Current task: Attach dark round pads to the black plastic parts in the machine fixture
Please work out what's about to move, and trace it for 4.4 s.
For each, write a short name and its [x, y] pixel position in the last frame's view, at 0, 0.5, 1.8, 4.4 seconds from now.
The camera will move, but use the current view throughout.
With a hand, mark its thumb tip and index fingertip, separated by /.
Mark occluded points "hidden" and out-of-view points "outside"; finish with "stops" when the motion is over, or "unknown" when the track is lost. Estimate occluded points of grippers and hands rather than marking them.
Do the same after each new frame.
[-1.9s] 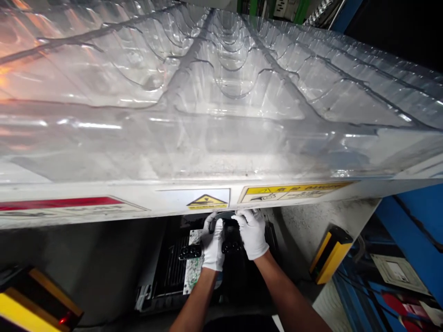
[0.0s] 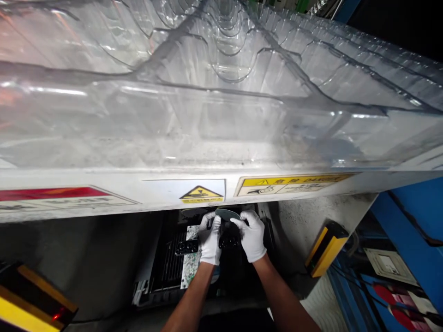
left hand: [219, 216]/[219, 216] [220, 219]/[219, 219] [220, 214]/[218, 217] [178, 299]/[206, 281]
right hand: [236, 219]/[240, 222] [242, 228]/[237, 233] [237, 211]/[240, 213] [250, 300]/[244, 288]

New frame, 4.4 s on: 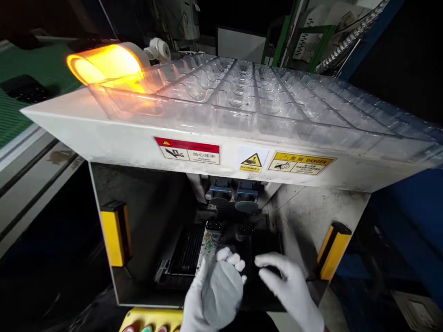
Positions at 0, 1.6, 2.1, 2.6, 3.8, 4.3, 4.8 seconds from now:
dark round pad: [222, 293] hidden hidden hidden outside outside outside
right hand: [263, 268]/[258, 259] outside/[211, 310] unknown

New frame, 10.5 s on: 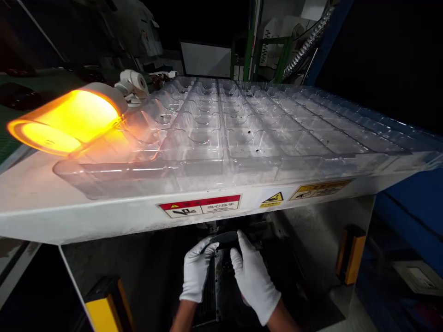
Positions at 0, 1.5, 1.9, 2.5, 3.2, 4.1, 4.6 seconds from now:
left hand: [219, 244]/[217, 241] [215, 231]/[223, 231] unknown
right hand: [237, 247]/[239, 231] [246, 243]/[242, 231] [246, 242]/[243, 230] [245, 241]/[242, 228] [243, 254]/[246, 235] [274, 237]/[269, 217] [283, 256]/[273, 241]

